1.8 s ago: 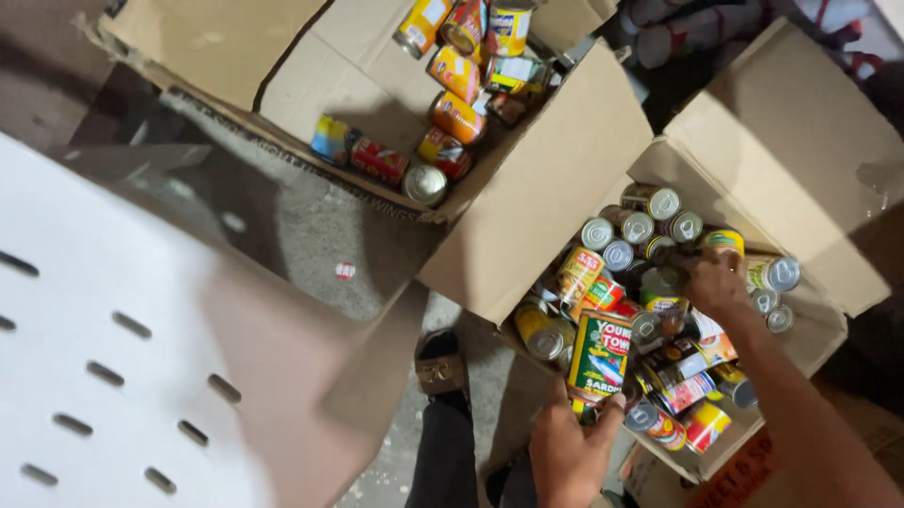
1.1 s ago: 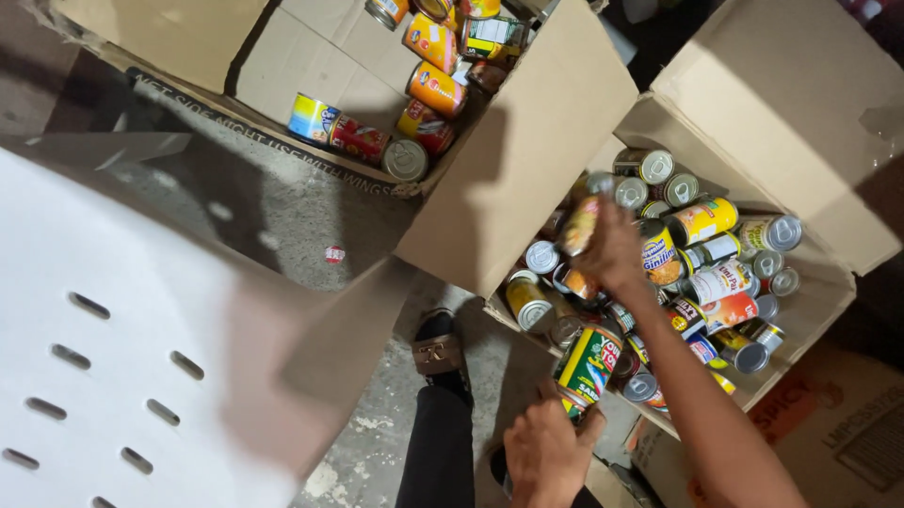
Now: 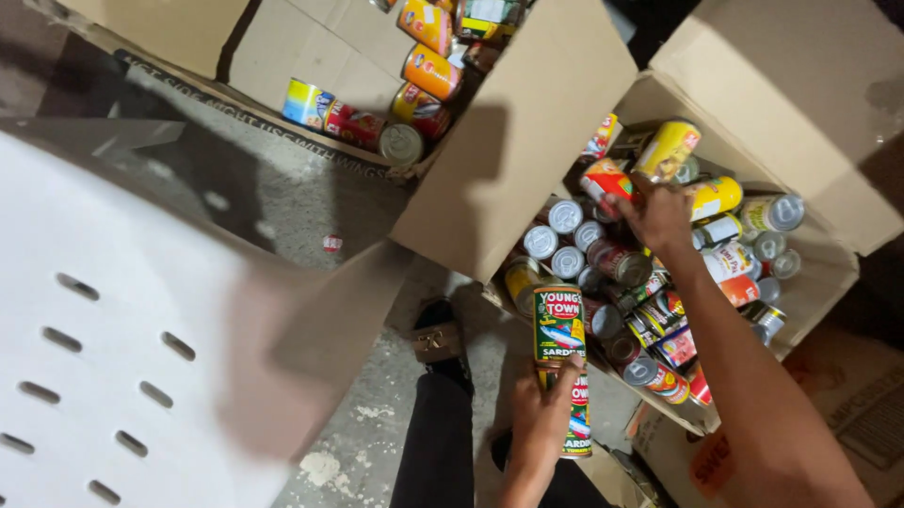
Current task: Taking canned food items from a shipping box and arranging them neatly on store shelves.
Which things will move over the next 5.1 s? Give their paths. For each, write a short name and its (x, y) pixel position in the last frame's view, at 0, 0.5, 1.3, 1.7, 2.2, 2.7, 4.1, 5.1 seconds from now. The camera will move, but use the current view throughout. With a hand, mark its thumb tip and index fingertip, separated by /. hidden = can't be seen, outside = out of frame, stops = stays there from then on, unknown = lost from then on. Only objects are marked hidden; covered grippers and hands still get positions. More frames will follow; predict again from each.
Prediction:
green Young's Town sardine can: (559, 325) (560, 321) (591, 329) (603, 339) (608, 341) (616, 332) (621, 280) (621, 280)
green Young's Town sardine can: (568, 413) (579, 411) (618, 419) (631, 427) (636, 431) (639, 414) (639, 359) (630, 435)
red-labelled can: (607, 182) (592, 225) (620, 250) stops
left hand: (578, 360)/(573, 368) (585, 356)/(574, 360) (625, 364)/(612, 371) (638, 374)/(624, 383) (645, 376)/(630, 383) (650, 367)/(636, 376) (653, 373)/(652, 363) (643, 384)/(629, 393)
right hand: (610, 199)/(631, 177) (606, 223)/(616, 218) (722, 330)/(733, 326) (657, 372)/(666, 366) (665, 284)/(701, 297) (661, 283)/(667, 276) (666, 280)/(651, 270) (637, 395)/(620, 343)

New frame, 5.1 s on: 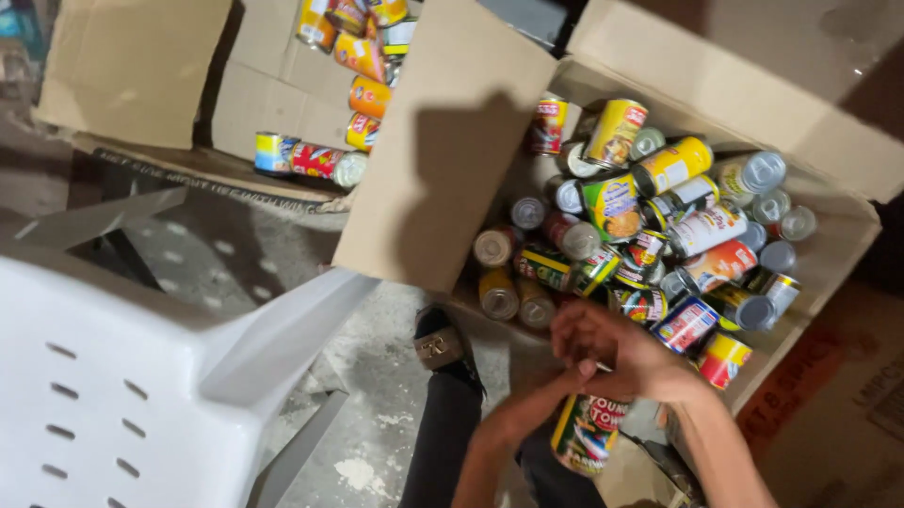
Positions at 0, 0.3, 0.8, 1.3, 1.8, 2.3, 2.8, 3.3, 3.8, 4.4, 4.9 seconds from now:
green Young's Town sardine can: (593, 271) (573, 265) (540, 255) (589, 320) (587, 332) (549, 328) (553, 343) outside hidden hidden hidden
green Young's Town sardine can: (589, 430) (540, 394) (527, 396) (545, 412) (548, 417) (541, 416) (544, 437) outside hidden hidden hidden
green Young's Town sardine can: hidden hidden hidden (562, 278) (562, 278) (562, 278) (602, 253) outside hidden hidden hidden
left hand: (594, 378)/(595, 387) (539, 351)/(549, 348) (548, 369)/(534, 349) (574, 400)/(546, 347) (575, 399)/(570, 371) (545, 364)/(556, 367) (546, 383)/(553, 381) outside unknown
right hand: (582, 390)/(561, 339) (527, 311)/(508, 267) (546, 288)/(554, 238) (599, 317)/(568, 290) (583, 328)/(557, 304) (591, 299)/(578, 298) (582, 254)/(631, 242) outside/(834, 463) unknown

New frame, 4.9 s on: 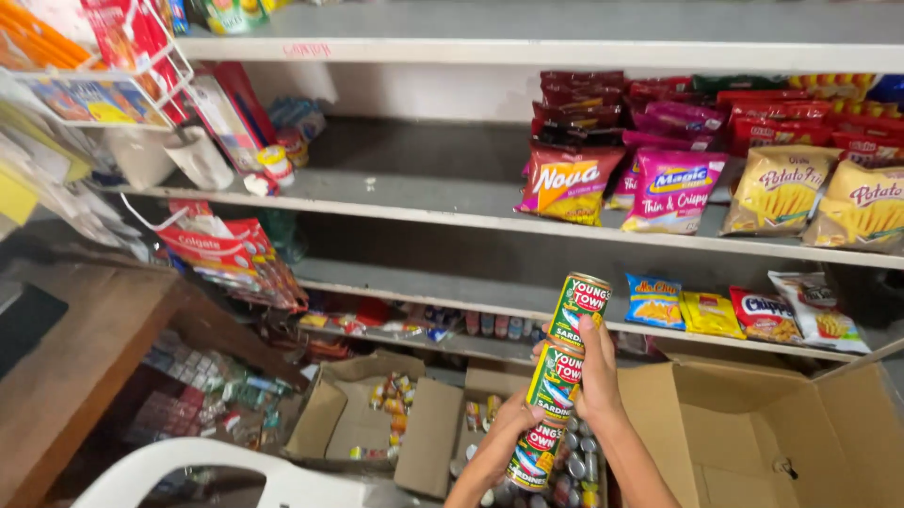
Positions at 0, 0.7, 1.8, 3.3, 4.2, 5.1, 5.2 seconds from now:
green Young's Town sardine can: (557, 380) (509, 95) outside outside outside outside outside
green Young's Town sardine can: (537, 452) (493, 196) outside outside outside outside outside
green Young's Town sardine can: (579, 312) outside outside outside outside outside outside
left hand: (539, 411)/(551, 394) (530, 168)/(504, 147) outside outside outside outside (533, 21)/outside
right hand: (590, 320)/(565, 317) (547, 32)/(546, 25) outside outside outside outside (608, 5)/outside

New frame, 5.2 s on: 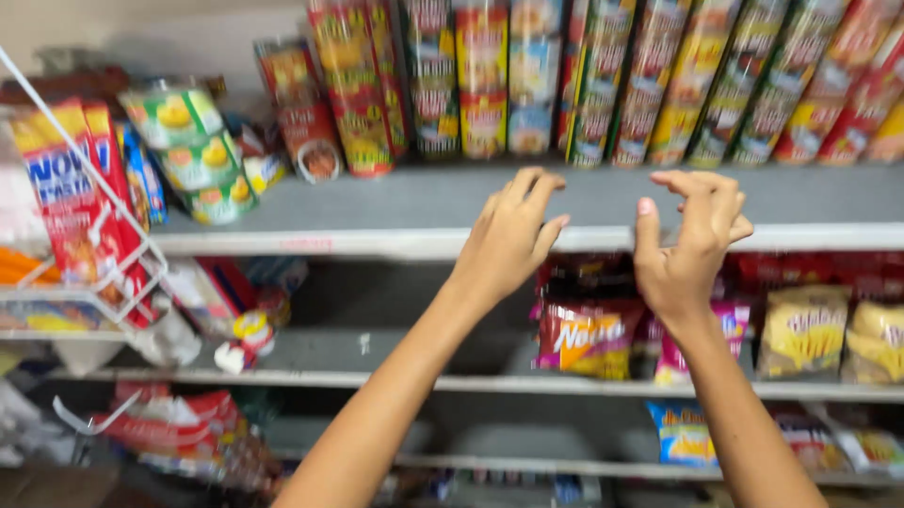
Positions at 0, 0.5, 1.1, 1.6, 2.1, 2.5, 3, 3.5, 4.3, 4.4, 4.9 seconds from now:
left hand: (563, 218)/(556, 180) outside/(560, 472) outside outside outside outside outside outside outside outside outside
right hand: (640, 203)/(654, 178) (624, 473)/(623, 466) outside outside outside outside outside outside outside outside outside

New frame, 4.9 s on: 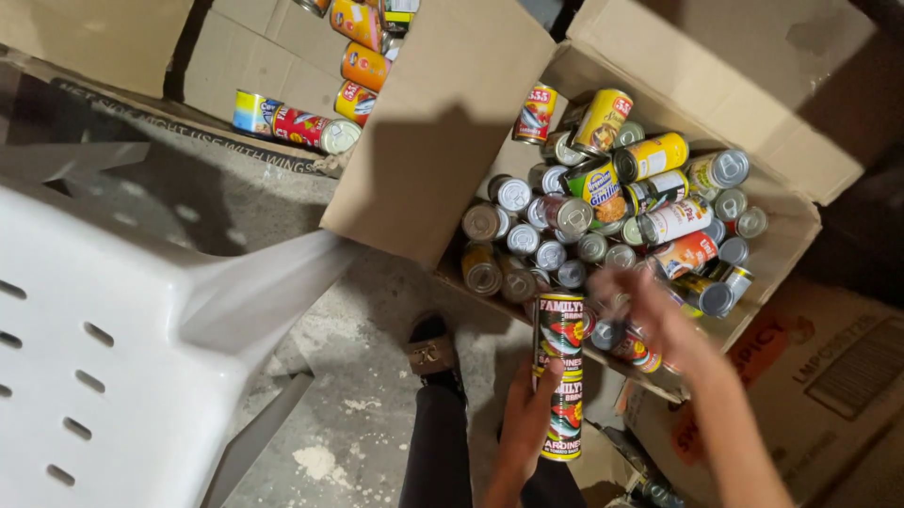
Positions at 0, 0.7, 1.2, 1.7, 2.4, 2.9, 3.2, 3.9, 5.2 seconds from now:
black Family's sardine can: (559, 416) (561, 441) outside hidden hidden hidden hidden hidden hidden
black Family's sardine can: (559, 333) (574, 348) outside hidden hidden hidden hidden hidden hidden
black Family's sardine can: (658, 190) (660, 231) outside hidden hidden hidden hidden hidden hidden
left hand: (557, 362)/(559, 360) (568, 388)/(565, 371) outside unknown
right hand: (643, 270)/(610, 269) (678, 221)/(663, 235) outside/(819, 478) unknown

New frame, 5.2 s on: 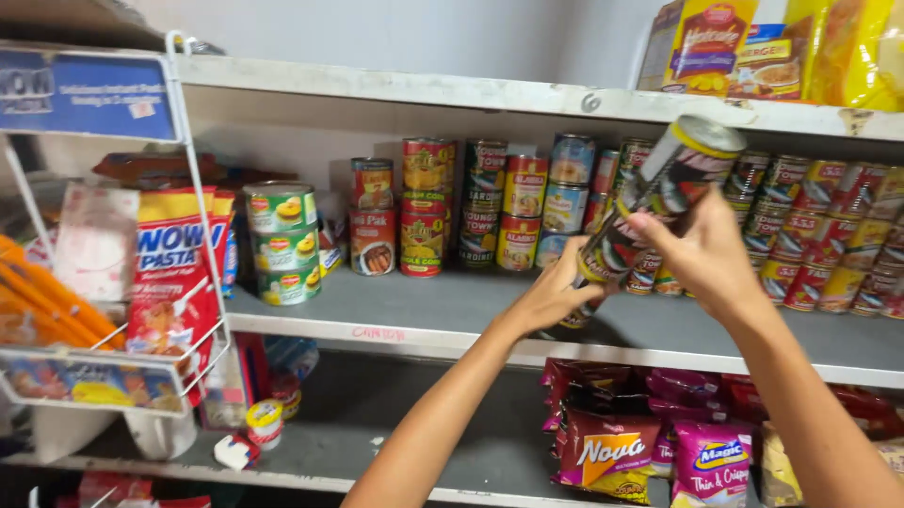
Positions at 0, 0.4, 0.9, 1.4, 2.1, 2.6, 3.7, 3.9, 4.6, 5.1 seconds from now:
black Family's sardine can: (582, 299) (569, 300) (566, 286) (573, 266) (571, 265) (573, 261) hidden hidden hidden hidden
black Family's sardine can: (621, 240) (588, 241) (575, 229) (582, 214) (577, 214) (579, 213) hidden hidden hidden hidden
black Family's sardine can: (685, 169) (610, 173) (590, 166) (595, 159) (591, 160) (591, 160) hidden hidden hidden hidden
left hand: (613, 291)/(595, 245) (588, 300)/(553, 255) (578, 295)/(558, 270) (563, 238)/(557, 242) (562, 267)/(543, 235) (566, 272)/(543, 232) outside outside outside outside
right hand: (630, 219)/(651, 186) (587, 206)/(599, 188) (573, 199)/(587, 189) (578, 189)/(599, 187) (574, 187)/(618, 157) (595, 189)/(625, 162) outside outside outside outside

